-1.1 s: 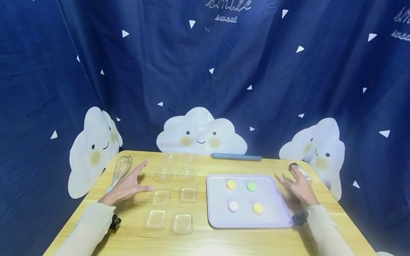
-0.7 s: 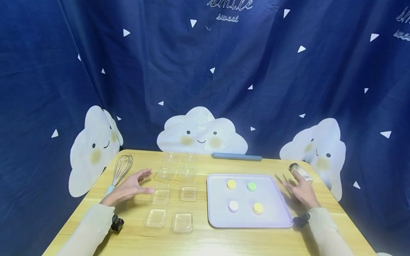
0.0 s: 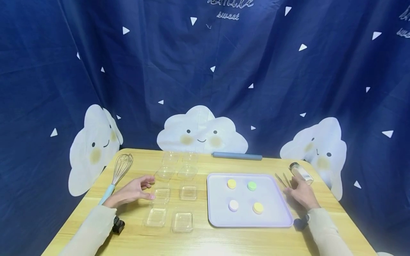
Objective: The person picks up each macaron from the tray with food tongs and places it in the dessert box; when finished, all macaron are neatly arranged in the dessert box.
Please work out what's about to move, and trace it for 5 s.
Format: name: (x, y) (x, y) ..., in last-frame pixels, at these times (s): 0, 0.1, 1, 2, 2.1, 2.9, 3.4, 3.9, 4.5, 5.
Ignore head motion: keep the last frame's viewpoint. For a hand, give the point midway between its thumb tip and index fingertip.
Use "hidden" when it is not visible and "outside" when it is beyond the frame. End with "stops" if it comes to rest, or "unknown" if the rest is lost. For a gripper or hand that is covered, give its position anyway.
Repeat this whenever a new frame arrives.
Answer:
metal food tongs: (286, 184) (286, 184) (287, 184) (287, 182) (287, 180) (267, 168) (250, 171) (241, 179) (239, 184) (240, 186)
right hand: (289, 184) (289, 184) (288, 186) (289, 185) (290, 183) (270, 170) (253, 173) (244, 182) (243, 187) (244, 189)

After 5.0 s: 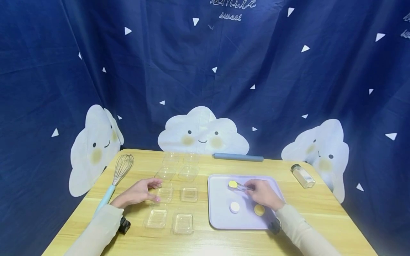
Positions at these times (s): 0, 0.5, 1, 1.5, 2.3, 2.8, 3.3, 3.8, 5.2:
metal food tongs: (242, 188) (242, 187) (242, 185) (244, 174) (227, 164) (204, 159) (182, 165) (170, 182) (171, 189)
yellow macaron: (233, 185) (233, 185) (233, 184) (234, 169) (216, 157) (192, 155) (170, 163) (161, 182) (162, 191)
right hand: (245, 190) (245, 190) (245, 189) (247, 177) (229, 167) (205, 161) (183, 167) (173, 182) (174, 192)

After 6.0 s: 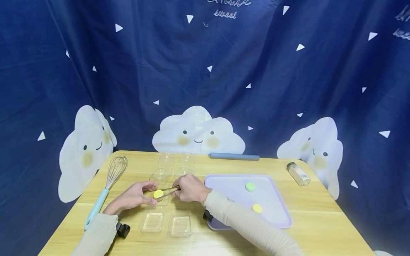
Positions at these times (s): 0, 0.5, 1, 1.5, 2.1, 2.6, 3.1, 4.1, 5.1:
metal food tongs: (168, 191) (167, 188) (174, 181) (185, 174) (201, 169) (221, 167) (240, 167) (258, 184) (261, 188)
left hand: (156, 194) (155, 195) (155, 193) (151, 188) (165, 180) (176, 181) (180, 186) (180, 192) (182, 193)
right hand: (171, 194) (171, 189) (175, 183) (186, 177) (203, 172) (222, 170) (241, 169) (261, 186) (264, 191)

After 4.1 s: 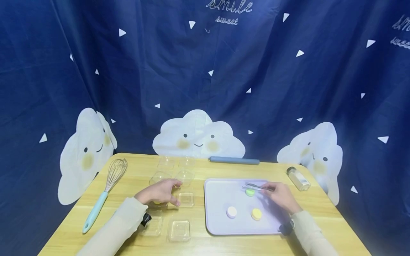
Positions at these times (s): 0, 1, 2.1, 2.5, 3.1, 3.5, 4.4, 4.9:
metal food tongs: (258, 188) (261, 192) (253, 166) (242, 158) (208, 173) (194, 189) (193, 192) (194, 193)
green macaron: (250, 191) (251, 190) (245, 161) (232, 151) (197, 170) (184, 189) (184, 194) (186, 195)
right hand: (261, 191) (264, 196) (258, 170) (243, 162) (210, 176) (197, 192) (196, 196) (198, 196)

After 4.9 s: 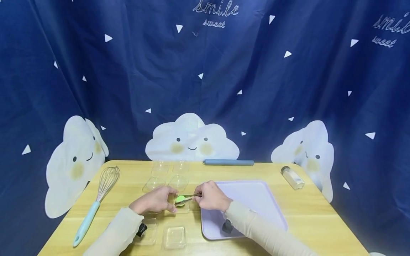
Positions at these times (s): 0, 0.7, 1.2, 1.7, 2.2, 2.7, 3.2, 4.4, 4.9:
metal food tongs: (189, 198) (189, 198) (191, 195) (196, 185) (210, 178) (227, 177) (237, 183) (242, 212) (241, 214)
left hand: (176, 204) (176, 203) (175, 202) (173, 193) (163, 193) (147, 212) (143, 222) (145, 230) (146, 232)
right hand: (192, 201) (192, 200) (195, 197) (199, 187) (212, 182) (229, 180) (241, 187) (246, 215) (246, 218)

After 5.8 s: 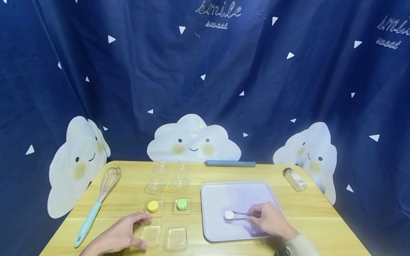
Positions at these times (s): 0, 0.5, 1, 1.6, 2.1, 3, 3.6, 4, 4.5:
metal food tongs: (243, 215) (242, 210) (236, 191) (217, 178) (199, 180) (168, 214) (164, 231) (166, 229) (167, 225)
pale pink macaron: (229, 215) (228, 207) (221, 186) (203, 171) (182, 174) (151, 215) (150, 236) (152, 235) (154, 231)
right hand: (246, 220) (245, 215) (238, 196) (219, 183) (199, 183) (171, 216) (169, 232) (170, 231) (171, 226)

